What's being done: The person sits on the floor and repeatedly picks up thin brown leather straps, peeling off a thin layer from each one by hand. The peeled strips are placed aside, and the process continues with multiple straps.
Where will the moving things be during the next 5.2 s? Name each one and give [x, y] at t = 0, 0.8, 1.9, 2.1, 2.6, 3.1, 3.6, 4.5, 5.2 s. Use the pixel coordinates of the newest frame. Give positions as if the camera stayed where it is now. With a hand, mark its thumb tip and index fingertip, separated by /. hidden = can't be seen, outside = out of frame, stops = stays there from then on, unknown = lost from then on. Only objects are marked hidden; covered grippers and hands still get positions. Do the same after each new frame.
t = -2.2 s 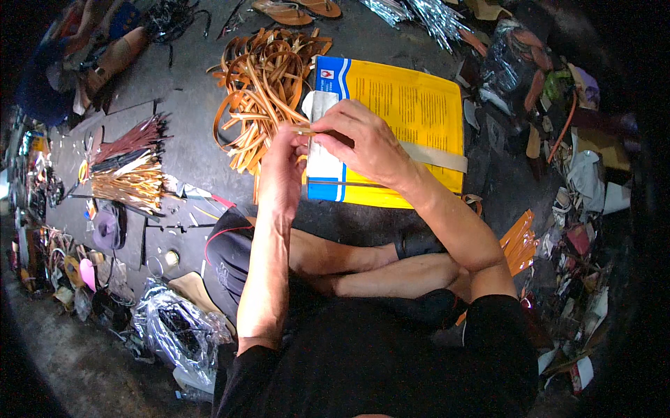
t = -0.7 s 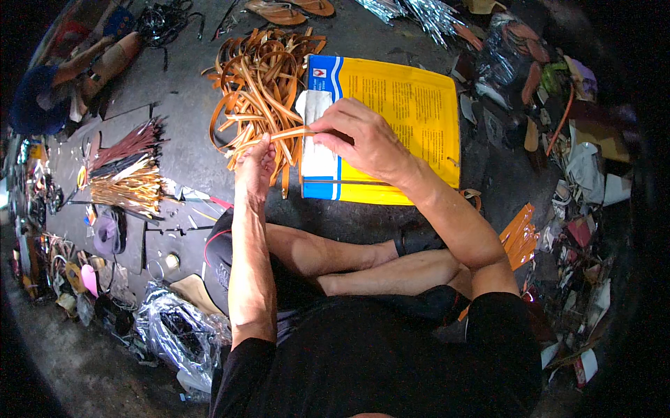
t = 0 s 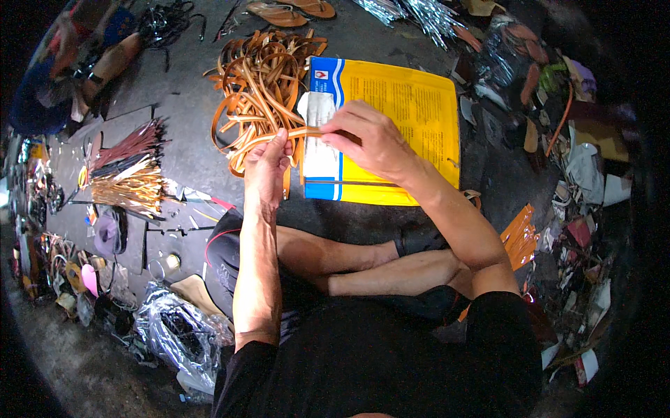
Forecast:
thin tan leather strap: [296, 133] [276, 127] hidden hidden hidden hidden hidden hidden hidden
thin tan leather strap: [472, 195] [472, 195] [452, 163] [415, 162] [403, 141] [421, 142] [405, 146] [403, 142] [358, 135]
left hand: [281, 132]/[286, 139] [235, 124]/[244, 124] [460, 192]/[451, 164] [383, 136]/[385, 122] [299, 108]/[303, 110] [299, 122]/[298, 123] [301, 124]/[302, 131] [296, 125]/[304, 131] [272, 131]/[278, 136]
right hand: [328, 140]/[331, 134] [336, 160]/[330, 141] [469, 177]/[489, 166] [452, 171]/[458, 157] [495, 174]/[500, 171] [333, 120]/[329, 111] [326, 136]/[325, 130] stops

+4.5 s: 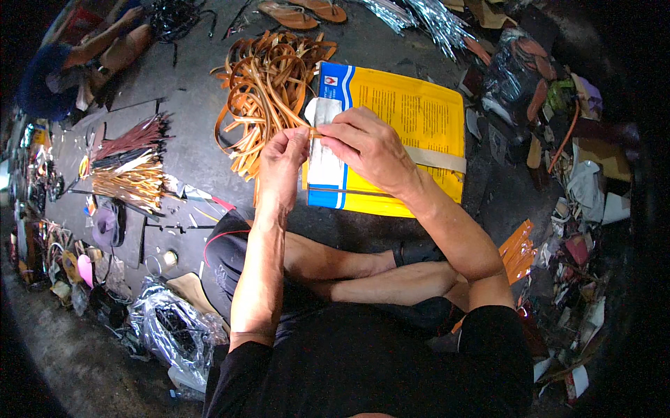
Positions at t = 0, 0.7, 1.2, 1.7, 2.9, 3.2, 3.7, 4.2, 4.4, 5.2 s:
thin tan leather strap: [408, 154] [363, 143] [352, 139] [343, 139] [298, 132] [296, 129] [297, 133] [291, 133] [283, 134] [250, 68]
left hand: [303, 130]/[309, 136] [277, 134]/[283, 139] [270, 133]/[296, 134] [286, 131]/[289, 137] [267, 133]/[272, 137] [298, 127]/[305, 136] [287, 131]/[290, 138] [272, 134]/[274, 137] [266, 135]/[268, 139] [207, 80]/[208, 64]
right hand: [330, 146]/[328, 133] [331, 143]/[330, 133] [328, 140]/[328, 131] [328, 142]/[329, 134] [327, 141]/[326, 132] [327, 143]/[330, 135] [334, 144]/[338, 137] [332, 142]/[337, 136] [330, 141]/[334, 136] [406, 229]/[411, 203]

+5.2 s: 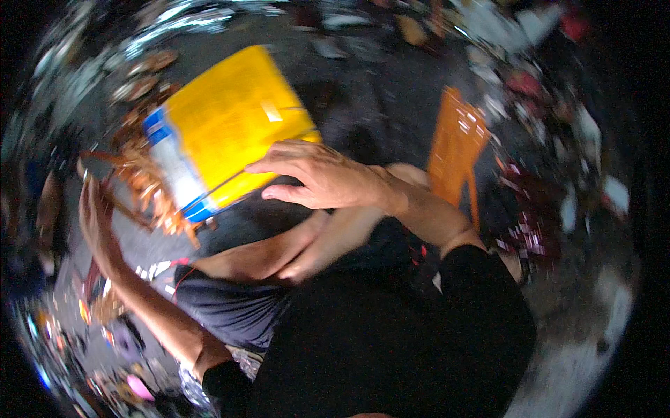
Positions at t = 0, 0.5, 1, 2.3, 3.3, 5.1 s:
orange-brown leather strap: hidden [426, 156] [400, 100] [339, 119] [341, 102] [367, 100]
beige backing strip: hidden hidden hidden hidden [348, 48] [350, 98]
left hand: [91, 197]/[89, 184] [146, 222]/[145, 209] [300, 155]/[285, 121] [325, 156]/[324, 159] [310, 9]/outside [372, 155]/[362, 134]
right hand: [274, 190]/[258, 167] [433, 145]/[442, 147] [415, 99]/[410, 103] [342, 161]/[345, 156] [446, 75]/[435, 81] [417, 48]/[404, 40]

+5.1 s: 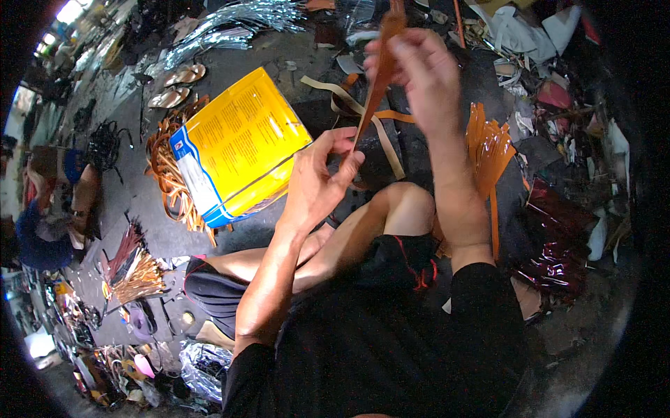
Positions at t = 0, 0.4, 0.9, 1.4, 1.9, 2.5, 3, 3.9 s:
orange-brown leather strap: [379, 84] [403, 122] [376, 131] [375, 128] [349, 135] [269, 94] [270, 103] [319, 119]
beige backing strip: hidden hidden hidden hidden hidden [452, 130] [386, 116] [386, 116]
left hand: [362, 165]/[356, 144] [327, 192]/[334, 183] [322, 162]/[329, 156] [346, 171]/[349, 166] [269, 154]/[275, 154] [259, 91]/[263, 82] [361, 95]/[364, 85] [328, 166]/[332, 156]
right hand: [395, 55]/[385, 49] [481, 48]/[476, 46] [344, 171]/[348, 164] [352, 166]/[348, 163] [409, 122]/[405, 125] [478, 66]/[466, 61] [470, 157]/[481, 154] [477, 148]/[488, 149]

